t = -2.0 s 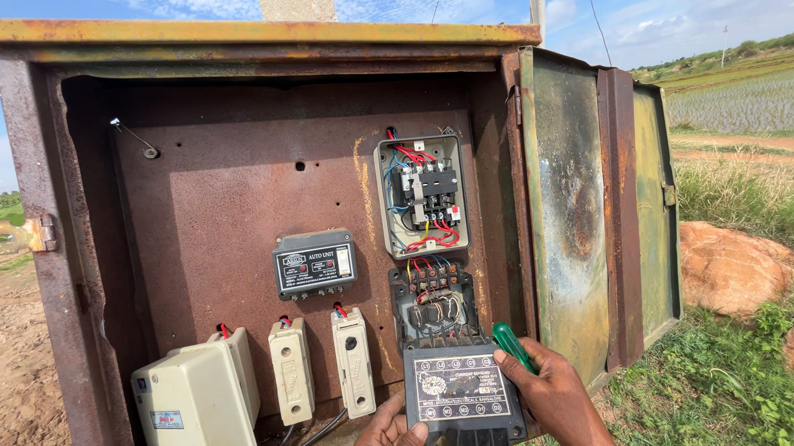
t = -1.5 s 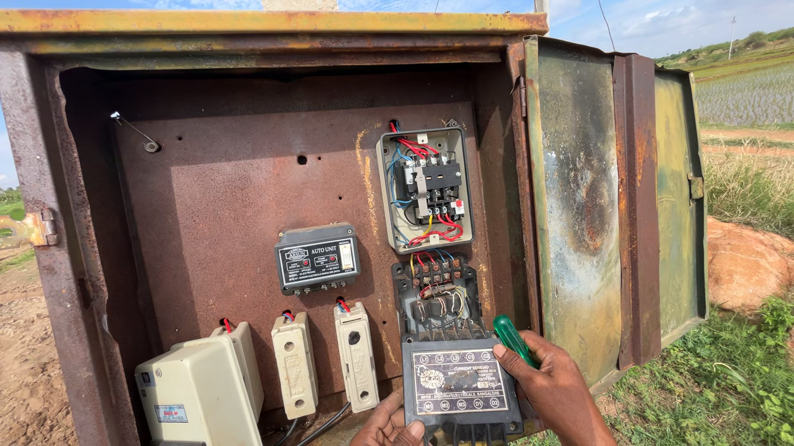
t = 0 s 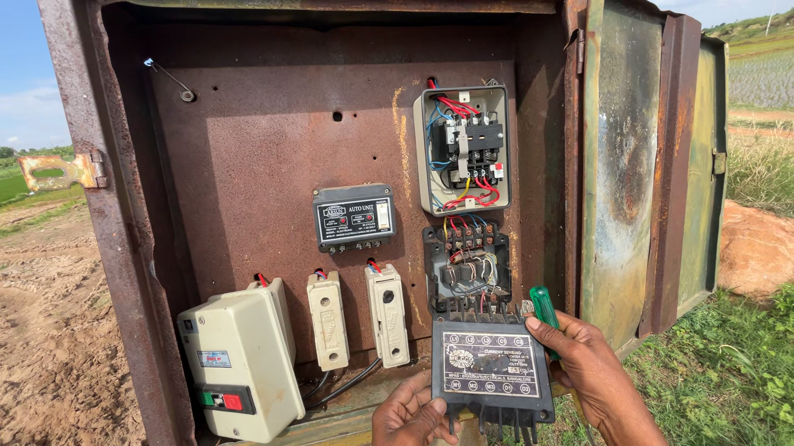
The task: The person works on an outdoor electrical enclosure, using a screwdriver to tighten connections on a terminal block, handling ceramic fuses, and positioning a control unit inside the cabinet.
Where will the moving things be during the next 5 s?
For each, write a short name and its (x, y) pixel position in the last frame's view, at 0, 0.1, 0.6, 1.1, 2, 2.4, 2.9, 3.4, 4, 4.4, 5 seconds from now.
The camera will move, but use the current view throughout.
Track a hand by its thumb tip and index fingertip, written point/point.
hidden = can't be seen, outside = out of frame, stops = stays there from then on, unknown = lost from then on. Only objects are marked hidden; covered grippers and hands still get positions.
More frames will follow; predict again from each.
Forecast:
black labelled relay cover: (490, 367) (491, 368) (492, 379) (495, 385) (493, 383) (491, 383) (474, 363) (484, 364) (515, 367) (530, 343) (508, 320)
green-handled screwdriver: (548, 322) (549, 323) (552, 334) (555, 337) (556, 338) (560, 336) (582, 352) (594, 360) (603, 352) (619, 331) (607, 332)
left hand: (438, 400)/(437, 373) (440, 403)/(438, 375) (443, 409)/(439, 381) (446, 412)/(442, 383) (445, 408)/(439, 382) (442, 413)/(437, 384) (428, 400)/(424, 376) (441, 400)/(434, 375) (474, 399)/(465, 371) (482, 371)/(476, 347) (466, 353)/(458, 329)
right hand: (532, 317)/(524, 328) (532, 317)/(525, 328) (539, 327)/(526, 340) (539, 330)/(526, 335) (541, 332)/(536, 347) (542, 327)/(545, 350) (550, 335)/(557, 359) (570, 329)/(548, 341) (572, 336)/(566, 325) (590, 316)/(586, 301) (573, 317)/(561, 316)

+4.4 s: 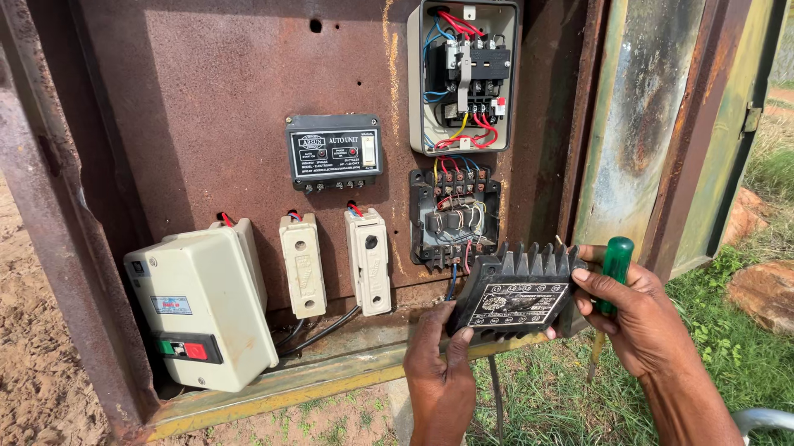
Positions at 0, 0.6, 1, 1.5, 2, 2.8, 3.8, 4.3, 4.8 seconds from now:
black labelled relay cover: (517, 299) (495, 275) (491, 284) (495, 288) (504, 294) (497, 282) (497, 282) (497, 277) (490, 282)
green-handled screwdriver: (610, 285) (599, 286) (602, 286) (601, 282) (611, 295) (592, 282) (591, 285) (594, 281) (587, 285)
left hand: (467, 327)/(461, 303) (449, 309)/(440, 284) (441, 315)/(436, 289) (441, 312)/(434, 288) (449, 310)/(449, 290) (436, 303)/(439, 282) (439, 303)/(439, 276) (438, 299)/(438, 274) (437, 306)/(436, 280)
right hand: (582, 270)/(576, 255) (565, 271)/(550, 270) (578, 262)/(557, 262) (562, 279)/(557, 259) (568, 294)/(561, 274) (554, 284)/(549, 265) (555, 283)/(551, 265) (555, 280)/(550, 265) (548, 283)/(544, 266)

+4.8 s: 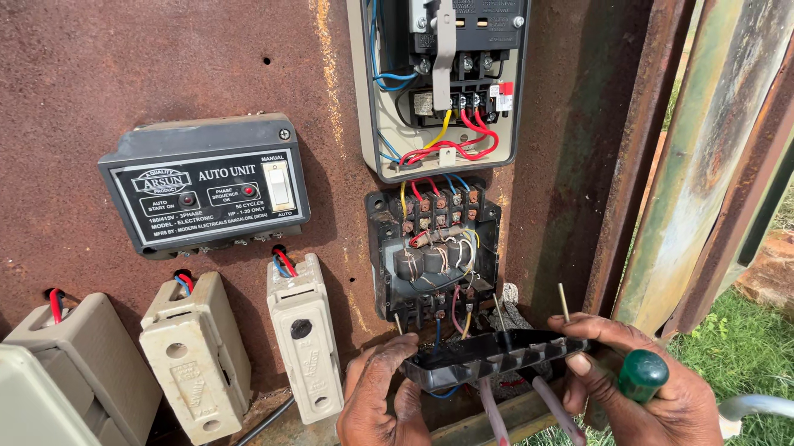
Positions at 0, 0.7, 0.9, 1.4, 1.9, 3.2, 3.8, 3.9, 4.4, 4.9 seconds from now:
black labelled relay cover: (490, 358) (485, 359) (482, 359) (481, 328) (474, 306) (461, 288) (465, 285) (465, 284) (464, 281) (462, 278)
green-handled screwdriver: (639, 378) (632, 383) (627, 379) (615, 329) (589, 270) (555, 229) (562, 277) (562, 300) (514, 308) (512, 303)
left hand: (412, 390)/(411, 353) (412, 405)/(412, 350) (410, 408)/(412, 352) (414, 368)/(400, 328) (417, 353)/(398, 325) (413, 343)/(398, 314) (422, 346)/(401, 311) (422, 343)/(401, 312) stops
right hand: (576, 362)/(570, 336) (566, 370)/(559, 347) (567, 370)/(560, 342) (559, 321)/(556, 294) (539, 274)/(530, 241) (517, 241)/(511, 214) (525, 280)/(533, 243) (540, 318)/(537, 267) (517, 326)/(526, 299) (506, 319)/(528, 280)

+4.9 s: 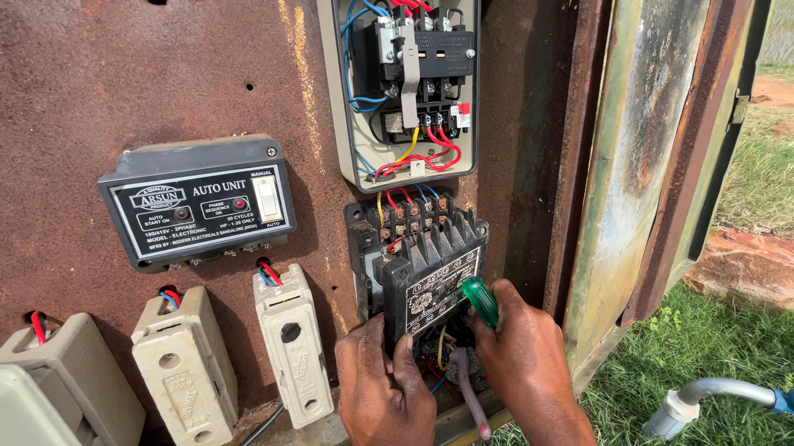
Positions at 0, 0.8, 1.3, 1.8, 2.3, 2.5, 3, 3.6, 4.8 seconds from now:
black labelled relay cover: (438, 285) (441, 281) (440, 280) (441, 280) (430, 273) stops
green-handled screwdriver: (484, 305) (487, 301) (486, 298) (489, 303) (486, 299) (481, 300) (490, 280) (492, 259) (673, 371)
left hand: (402, 346)/(383, 317) (406, 342)/(387, 332) (398, 352)/(385, 326) (394, 350)/(388, 331) (382, 346)/(353, 293) (386, 350)/(375, 271) (393, 344)/(382, 276) (402, 318)/(414, 253) (477, 313)/(424, 249)
right hand: (480, 319)/(496, 282) (483, 319)/(492, 303) (481, 319)/(492, 301) (480, 316)/(490, 302) (477, 310)/(489, 301) (474, 309)/(483, 298) (473, 285)/(492, 259) (467, 264)/(484, 245) (658, 357)/(722, 344)

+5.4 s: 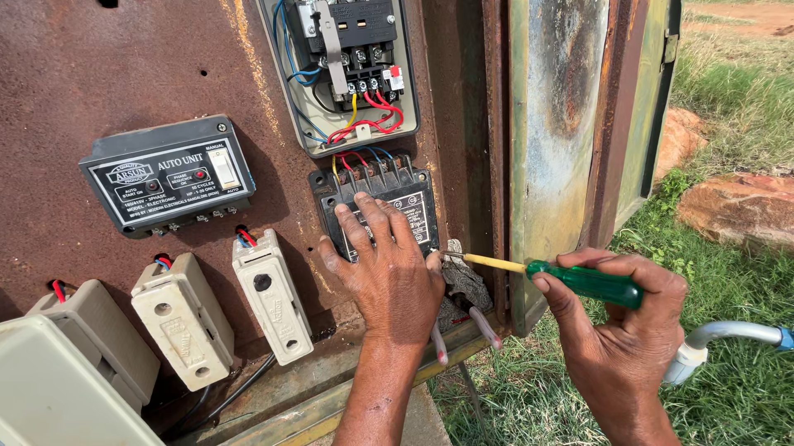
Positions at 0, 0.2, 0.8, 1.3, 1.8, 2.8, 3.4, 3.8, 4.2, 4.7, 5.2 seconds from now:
green-handled screwdriver: (552, 275) (546, 276) (532, 286) (507, 295) (508, 294) (505, 296) (508, 279) (504, 274) (506, 276) (508, 274) (502, 288)
left hand: (436, 257)/(383, 207) (437, 260)/(384, 209) (438, 263)/(385, 209) (435, 263)/(384, 207) (436, 264)/(386, 207) (402, 270)/(380, 214) (364, 261)/(318, 227) (363, 250)/(310, 228) (364, 249)/(314, 236) (359, 251)/(324, 230) (359, 251)/(327, 230)
right hand: (546, 282)/(612, 263) (541, 286)/(603, 268) (529, 295)/(586, 282) (502, 309)/(532, 286) (517, 321)/(530, 302) (515, 324)/(538, 301) (524, 295)/(556, 286) (524, 302)/(546, 269) (525, 302)/(555, 275) (528, 291)/(561, 286) (512, 307)/(536, 273)

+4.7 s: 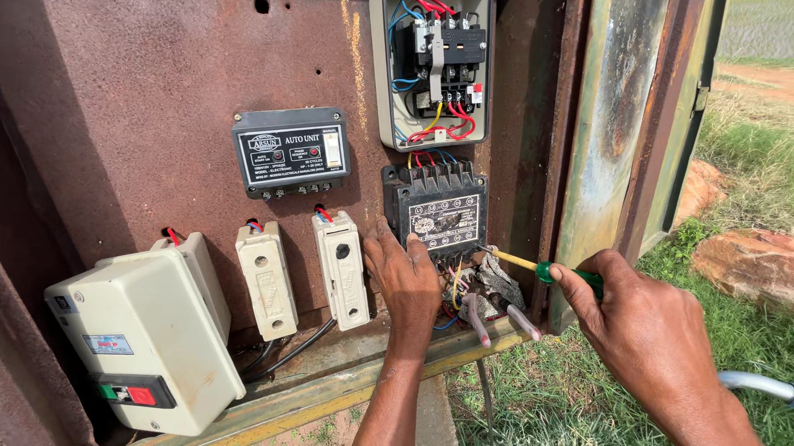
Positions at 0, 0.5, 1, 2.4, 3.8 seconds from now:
green-handled screwdriver: (548, 273) (550, 274) (546, 272) (557, 269) (578, 221)
left hand: (414, 239)/(383, 219) (413, 240)/(384, 219) (419, 242)/(381, 201) (440, 235)/(406, 184) (442, 236)/(408, 183)
right hand: (566, 287)/(596, 288) (560, 288)/(581, 265) (553, 285)/(583, 281) (573, 294)/(576, 271) (590, 234)/(617, 223)

